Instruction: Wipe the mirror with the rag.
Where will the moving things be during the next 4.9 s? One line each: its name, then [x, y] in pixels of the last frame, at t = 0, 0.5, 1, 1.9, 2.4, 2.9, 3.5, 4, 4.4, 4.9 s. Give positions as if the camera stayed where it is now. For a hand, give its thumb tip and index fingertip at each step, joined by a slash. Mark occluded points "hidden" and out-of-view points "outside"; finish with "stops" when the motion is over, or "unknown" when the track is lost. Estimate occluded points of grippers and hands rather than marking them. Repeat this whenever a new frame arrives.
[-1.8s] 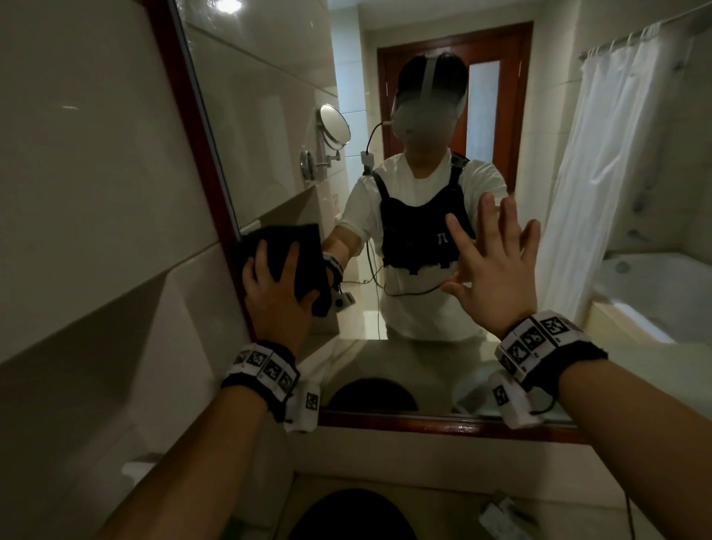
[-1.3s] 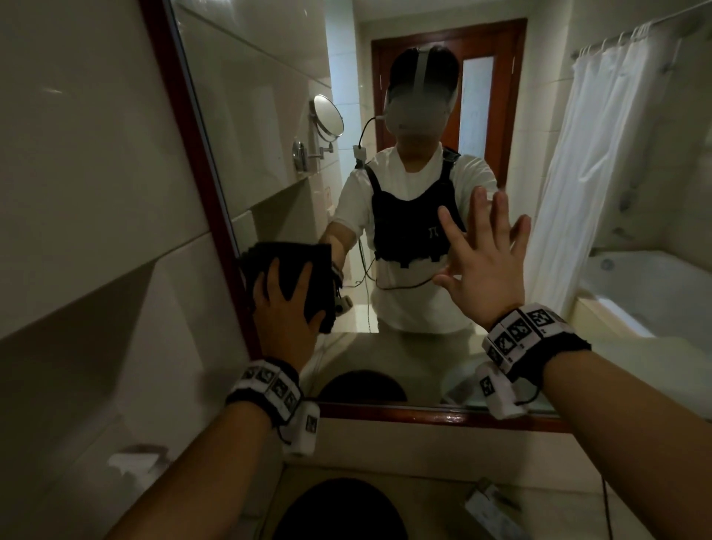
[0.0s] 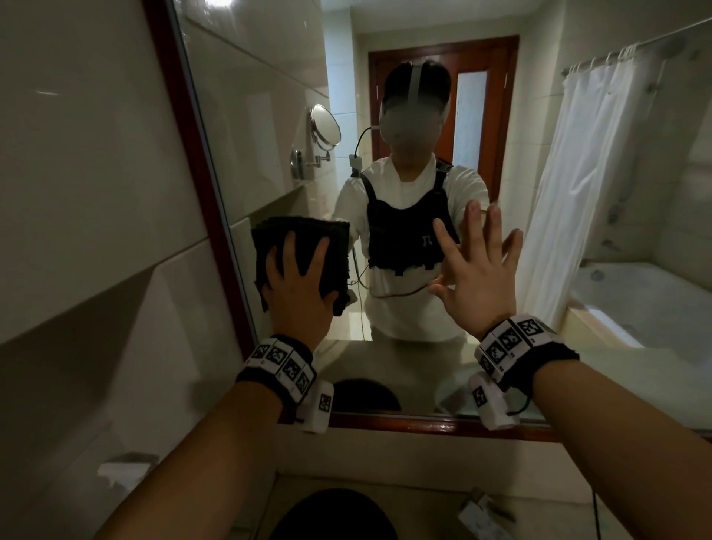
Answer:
black rag: [301, 265] [300, 224] [300, 208] [267, 238] [260, 184] [279, 284] [276, 261] [258, 171] [251, 124] [286, 168]
left hand: [334, 295]/[320, 242] [333, 257]/[321, 196] [329, 241]/[322, 178] [301, 271]/[284, 213] [295, 217]/[277, 151] [316, 312]/[295, 262] [310, 294]/[294, 241] [294, 206]/[275, 136] [292, 164]/[271, 87] [318, 203]/[309, 131]
right hand: [431, 285]/[443, 221] [436, 279]/[443, 221] [422, 226]/[434, 138] [422, 226]/[440, 145] [424, 227]/[439, 146] [421, 253]/[436, 182] [428, 250]/[436, 194] [428, 189]/[454, 93] [430, 190]/[454, 96] [428, 189]/[451, 99]

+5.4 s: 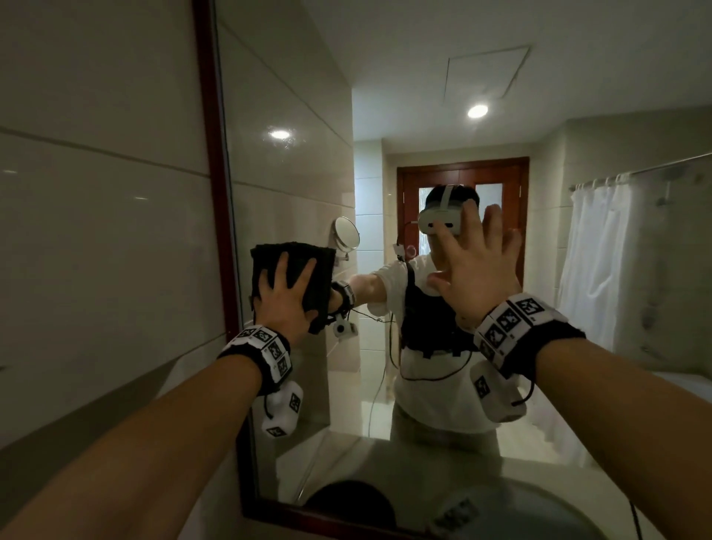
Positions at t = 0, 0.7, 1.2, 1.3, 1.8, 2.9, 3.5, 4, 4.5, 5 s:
black rag: [293, 285] [293, 240] [312, 242] [311, 230] [319, 235] [311, 226] [264, 215] [259, 171] [265, 148] [309, 225]
left hand: [314, 313]/[310, 260] [321, 266]/[312, 211] [338, 270]/[333, 214] [337, 257]/[332, 201] [343, 264]/[342, 209] [337, 253]/[332, 195] [293, 239]/[279, 183] [292, 200]/[276, 142] [297, 180]/[285, 119] [331, 256]/[331, 198]
right hand: [427, 277]/[439, 219] [426, 289]/[441, 218] [408, 242]/[421, 177] [407, 243]/[420, 176] [406, 245]/[422, 177] [407, 245]/[421, 177] [363, 211]/[372, 154] stops

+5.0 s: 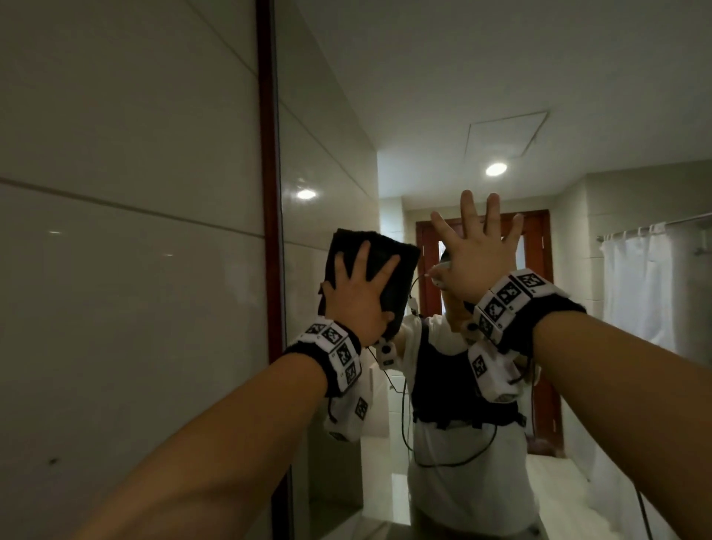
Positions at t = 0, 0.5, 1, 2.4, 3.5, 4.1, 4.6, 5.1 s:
black rag: [369, 281] [333, 224] [316, 205] [297, 214] [281, 277] [280, 236] [283, 323] [284, 358]
left hand: [391, 313]/[393, 253] [358, 253]/[350, 195] [344, 234]/[332, 178] [302, 235]/[305, 199] [282, 311]/[286, 268] [285, 259]/[286, 239] [287, 352]/[288, 320] [288, 389]/[291, 348]
right hand: [425, 267]/[436, 210] [430, 263]/[437, 210] [427, 263]/[437, 209] [415, 277]/[398, 228] [382, 327]/[367, 276] [377, 324]/[367, 276] [378, 334]/[367, 288] [386, 377]/[370, 334]

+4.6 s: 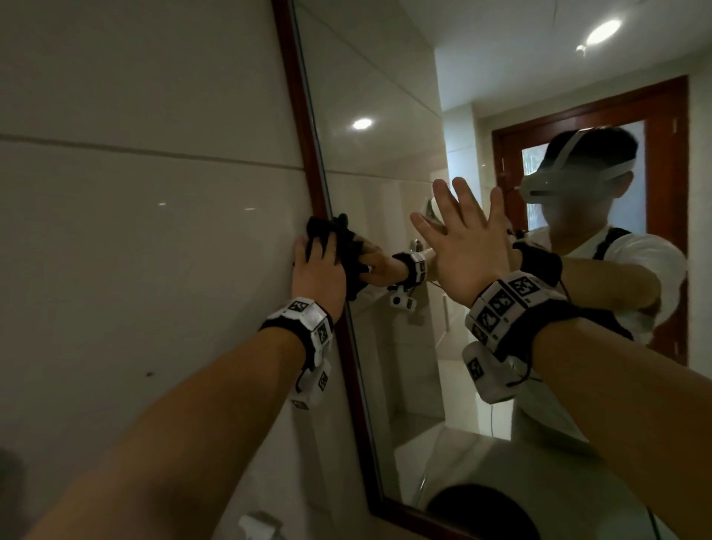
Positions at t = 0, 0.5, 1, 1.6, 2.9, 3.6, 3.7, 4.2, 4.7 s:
black rag: [335, 254] [340, 288] [331, 238] [347, 328] [365, 413] [369, 438] [372, 454] [390, 516] outside
left hand: [341, 281]/[340, 251] [348, 316]/[346, 278] [342, 267]/[338, 233] [357, 359]/[355, 327] [369, 454]/[372, 414] [378, 481]/[374, 436] [382, 496]/[378, 451] outside/[392, 504] outside
right hand: [431, 255]/[414, 206] [445, 299]/[424, 256] [442, 302]/[422, 257] [433, 329]/[417, 282] [452, 420]/[424, 380] [460, 509]/[435, 456] [464, 521]/[439, 465] outside/[446, 494] outside

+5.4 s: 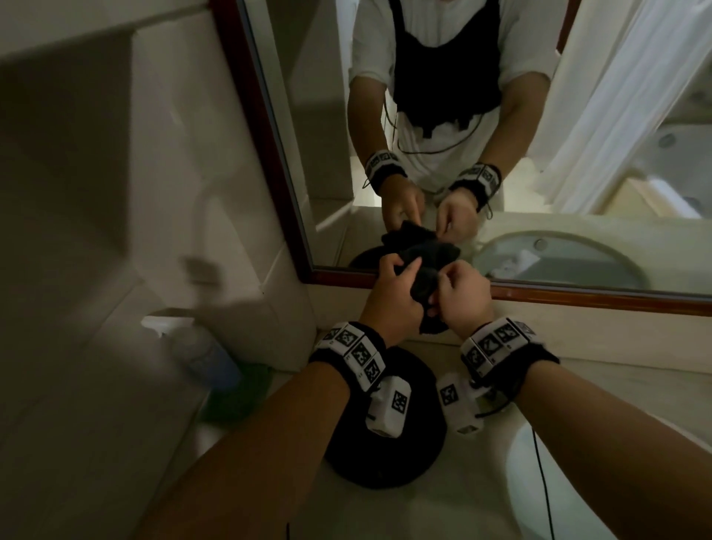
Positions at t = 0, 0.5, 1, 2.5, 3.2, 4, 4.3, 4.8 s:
black rag: [426, 278] [426, 272] [467, 290] [505, 297] [451, 291] [641, 310] [661, 309] [619, 307]
left hand: [413, 296]/[414, 260] [393, 296]/[397, 262] [360, 294]/[364, 276] [361, 278]/[356, 278] [365, 296]/[363, 276] [472, 294]/[454, 285] stops
right hand: [442, 271]/[439, 279] [418, 295]/[417, 273] [448, 308]/[461, 289] [500, 296]/[501, 290] [443, 292]/[448, 299] [636, 305]/[632, 301] [658, 306]/[653, 304] [610, 300]/[612, 308]

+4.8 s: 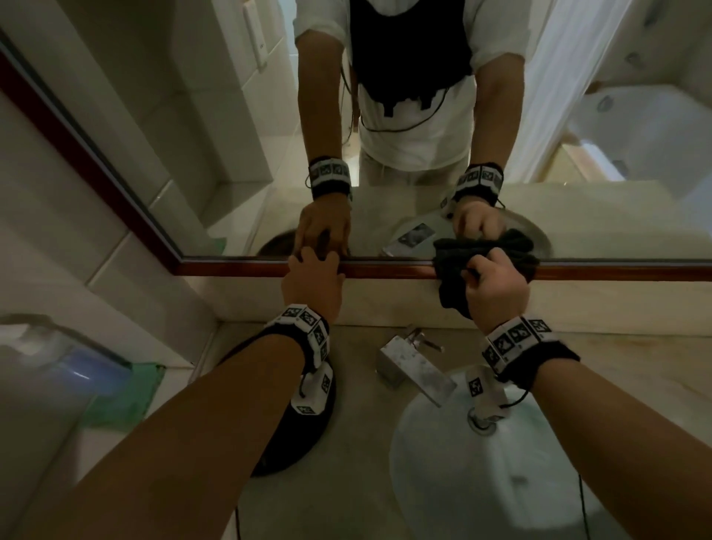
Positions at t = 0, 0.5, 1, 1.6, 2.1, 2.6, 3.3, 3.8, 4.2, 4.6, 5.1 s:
black rag: [478, 277] [419, 276] [477, 277] [628, 280] [607, 263] [526, 268] [706, 271] [700, 270] [606, 264] [629, 265] outside
left hand: [342, 272]/[328, 264] [336, 279]/[327, 265] [371, 271]/[359, 261] [444, 272]/[430, 255] [438, 289]/[429, 275] [437, 275]/[431, 263] [510, 292]/[512, 281] [503, 298]/[507, 286] [508, 275]/[504, 267] [507, 296]/[509, 283] [667, 284]/[657, 266]
right hand: [469, 271]/[474, 278] [408, 270]/[415, 278] [466, 275]/[464, 270] [623, 273]/[617, 267] [595, 261]/[602, 252] [517, 270]/[515, 269] [695, 275]/[684, 265] [686, 272]/[678, 263] [593, 274]/[587, 270] [613, 279]/[609, 273] outside

